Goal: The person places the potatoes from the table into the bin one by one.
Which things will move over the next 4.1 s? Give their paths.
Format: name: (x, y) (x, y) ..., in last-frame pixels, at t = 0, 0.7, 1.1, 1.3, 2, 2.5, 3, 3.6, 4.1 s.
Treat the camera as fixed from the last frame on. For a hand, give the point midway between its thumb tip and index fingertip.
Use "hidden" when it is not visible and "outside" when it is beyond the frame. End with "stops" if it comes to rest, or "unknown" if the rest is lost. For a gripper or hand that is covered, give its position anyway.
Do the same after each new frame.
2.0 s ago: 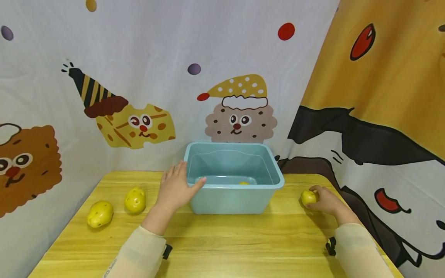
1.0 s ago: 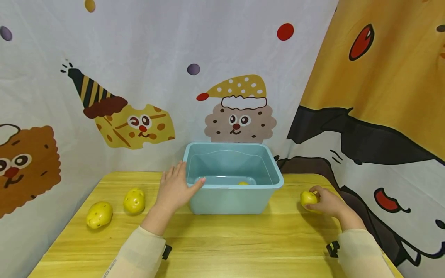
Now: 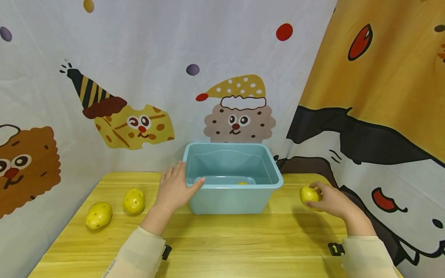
yellow potato: (310, 196) (309, 194) (308, 191) (307, 189) (303, 183) (299, 179) (295, 175) (289, 171) (280, 167)
right hand: (310, 197) (309, 195) (306, 191) (305, 189) (300, 183) (297, 178) (293, 175) (287, 172) (278, 169)

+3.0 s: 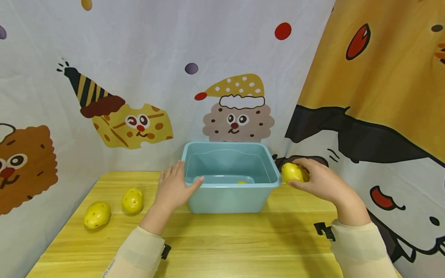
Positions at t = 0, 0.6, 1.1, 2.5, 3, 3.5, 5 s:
yellow potato: (294, 174) (288, 169) (279, 166) (267, 165) stops
right hand: (292, 174) (286, 170) (277, 168) (264, 165) (262, 164) (259, 165) (257, 168)

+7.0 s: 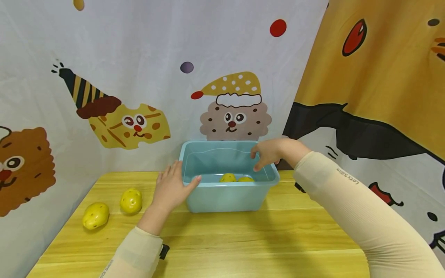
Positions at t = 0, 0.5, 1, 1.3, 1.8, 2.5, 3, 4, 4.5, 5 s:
right hand: (254, 166) (254, 167) (254, 168) (254, 169) (256, 172) (260, 172) (260, 173) (260, 171) (261, 168) (264, 168)

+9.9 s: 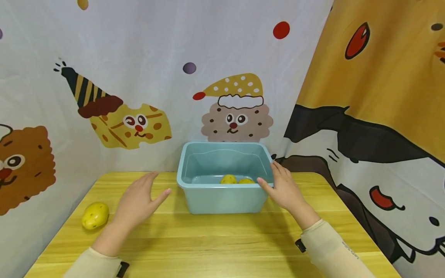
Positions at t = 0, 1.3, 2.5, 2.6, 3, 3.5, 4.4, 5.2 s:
left hand: (162, 182) (143, 192) (136, 197) (136, 197) (136, 196) (137, 196) (138, 197) (141, 196)

